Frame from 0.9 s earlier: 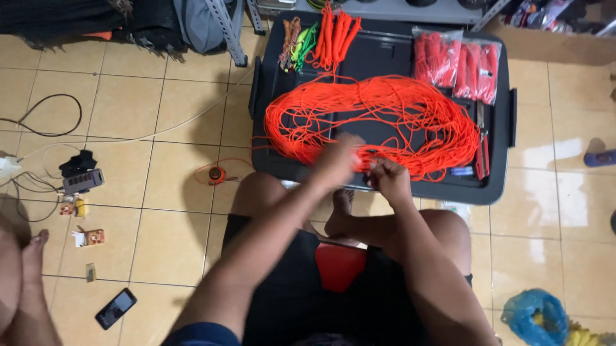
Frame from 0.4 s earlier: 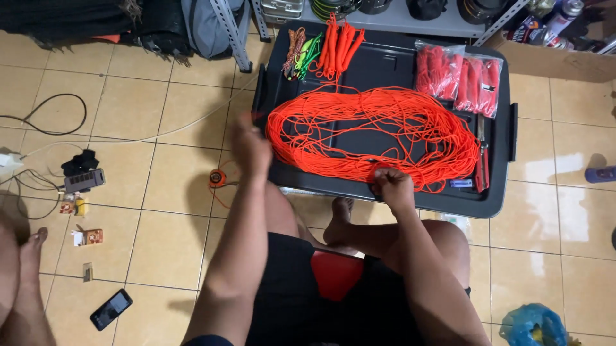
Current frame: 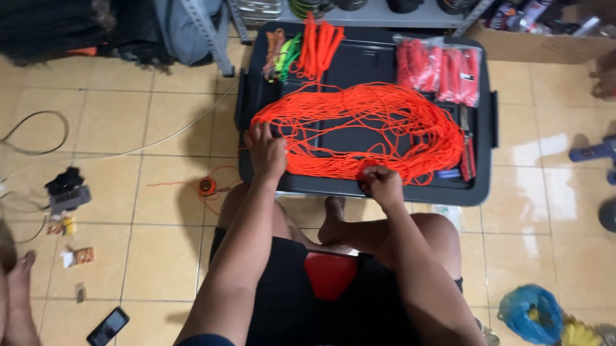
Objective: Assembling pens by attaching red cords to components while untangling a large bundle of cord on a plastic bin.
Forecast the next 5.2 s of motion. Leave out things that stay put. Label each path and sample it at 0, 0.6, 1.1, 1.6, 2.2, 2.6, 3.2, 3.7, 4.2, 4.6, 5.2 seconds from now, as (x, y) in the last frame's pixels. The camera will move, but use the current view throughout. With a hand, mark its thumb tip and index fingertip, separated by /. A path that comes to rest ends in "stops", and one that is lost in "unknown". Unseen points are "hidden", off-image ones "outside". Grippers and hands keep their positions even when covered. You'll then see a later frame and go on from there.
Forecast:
left hand: (285, 151)/(284, 146) (262, 143)/(259, 143) (252, 143)/(250, 142) (260, 142)/(258, 135) (412, 161)/(414, 133) (384, 149)/(382, 147) (364, 153)/(363, 151) (359, 153)/(358, 151) (356, 156)/(357, 155) (350, 155)/(353, 151) (351, 157)/(350, 156)
right hand: (368, 172)/(365, 172) (374, 170)/(368, 170) (406, 139)/(409, 128) (433, 138)/(432, 136) (435, 138)/(437, 138) (453, 136)/(470, 132) (486, 151)/(491, 151) (432, 151)/(429, 151) (365, 159)/(360, 152) (498, 167)/(511, 165) (458, 158)/(454, 152)

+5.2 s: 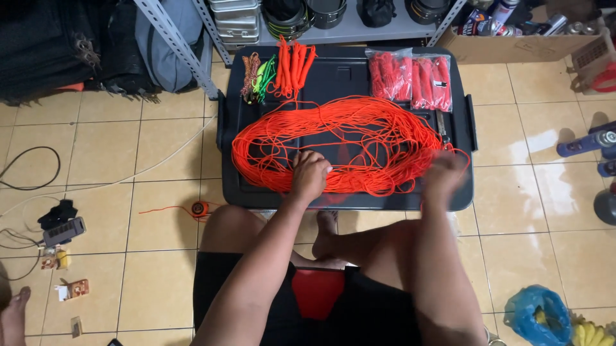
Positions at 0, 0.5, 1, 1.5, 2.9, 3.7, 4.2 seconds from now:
left hand: (330, 170)/(330, 169) (375, 191)/(373, 169) (334, 175)/(337, 169) (336, 171)/(335, 168) (317, 172)/(319, 168) (318, 175)/(319, 171) (313, 177)/(314, 175)
right hand: (436, 163)/(432, 158) (405, 143)/(403, 146) (467, 169)/(476, 168) (362, 162)/(359, 161) (378, 166)/(379, 151) (363, 170)/(365, 166) (438, 166)/(435, 164)

